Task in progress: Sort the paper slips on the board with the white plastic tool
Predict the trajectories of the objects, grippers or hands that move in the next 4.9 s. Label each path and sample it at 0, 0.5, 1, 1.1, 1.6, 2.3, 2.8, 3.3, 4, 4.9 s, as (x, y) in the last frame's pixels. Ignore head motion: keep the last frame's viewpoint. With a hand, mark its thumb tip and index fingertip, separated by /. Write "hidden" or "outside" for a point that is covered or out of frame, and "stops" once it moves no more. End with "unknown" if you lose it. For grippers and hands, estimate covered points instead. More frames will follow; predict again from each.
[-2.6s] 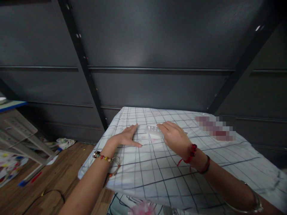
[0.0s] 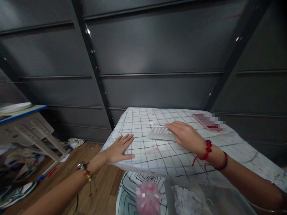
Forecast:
white slotted plastic tool: (161, 133) (154, 143) (149, 164) (150, 164) (172, 118) (166, 118) (165, 117) stops
right hand: (175, 131)/(164, 129) (167, 145)/(159, 143) (163, 162)/(155, 166) (164, 162)/(156, 166) (181, 113)/(175, 111) (176, 115)/(169, 114) (174, 115)/(169, 116) (175, 116)/(168, 116) (173, 117)/(167, 119) (172, 117)/(168, 118)

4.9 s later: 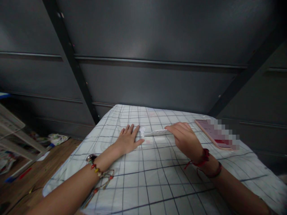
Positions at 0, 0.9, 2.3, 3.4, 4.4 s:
right hand: (171, 131)/(164, 131) (172, 130)/(166, 131) (180, 133)/(169, 136) (181, 132)/(170, 135) (182, 133)/(170, 134)

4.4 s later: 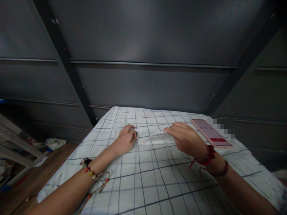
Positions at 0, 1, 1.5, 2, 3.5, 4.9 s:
white slotted plastic tool: (157, 137) (153, 136) (152, 136) (151, 141) (167, 174) outside
left hand: (136, 136)/(136, 138) (133, 135)/(133, 127) (133, 136)/(132, 128) (133, 136)/(130, 128) (124, 174)/(123, 157) (121, 175)/(123, 160)
right hand: (176, 134)/(165, 135) (170, 132)/(160, 133) (171, 134)/(159, 134) (168, 137)/(159, 140) (196, 174)/(173, 168) outside

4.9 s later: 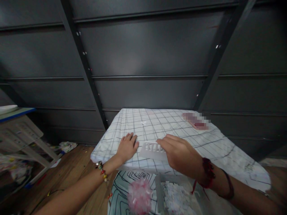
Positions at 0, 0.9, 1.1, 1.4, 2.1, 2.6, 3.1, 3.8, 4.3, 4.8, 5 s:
white slotted plastic tool: (153, 150) (150, 115) (148, 116) (152, 118) (155, 116) (152, 113) (151, 117) (143, 133) (146, 138) (139, 128) (138, 132)
left hand: (137, 142)/(137, 136) (138, 123)/(136, 120) (137, 124)/(135, 121) unknown
right hand: (167, 148)/(157, 147) (158, 113)/(151, 111) (155, 114)/(149, 114) (159, 113)/(153, 113) (164, 113)/(157, 112) (160, 112)/(155, 110) (160, 116)/(154, 115) (153, 130)/(146, 131) (159, 135)/(150, 134) (149, 126)/(142, 124) (149, 130)/(141, 130)

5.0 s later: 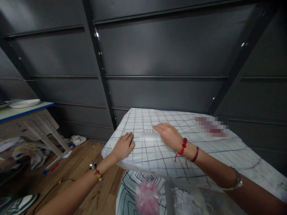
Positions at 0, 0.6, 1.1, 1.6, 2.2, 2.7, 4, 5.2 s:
white slotted plastic tool: (150, 133) (162, 152) (168, 148) (162, 129) (188, 155) (211, 176) (196, 135) (236, 154)
small white paper slips: (159, 125) (159, 125) (159, 125) (161, 134) hidden hidden hidden hidden
left hand: (133, 142)/(133, 135) (133, 143)/(133, 136) (134, 142)/(134, 136) (146, 143)/(145, 135) (148, 143)/(145, 136) (149, 143)/(146, 135) (159, 134)/(154, 127) (177, 150)/(174, 142)
right hand: (161, 131)/(153, 131) (175, 149)/(165, 149) (182, 145)/(172, 145) (173, 125)/(165, 126) (204, 146)/(192, 148) (241, 171)/(221, 173) (196, 123)/(196, 123) (236, 144)/(236, 143)

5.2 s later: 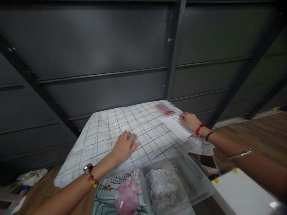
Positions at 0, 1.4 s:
left hand: (138, 144)/(136, 136) (122, 187)/(129, 185)
right hand: (178, 120)/(178, 119) (158, 178)/(155, 171)

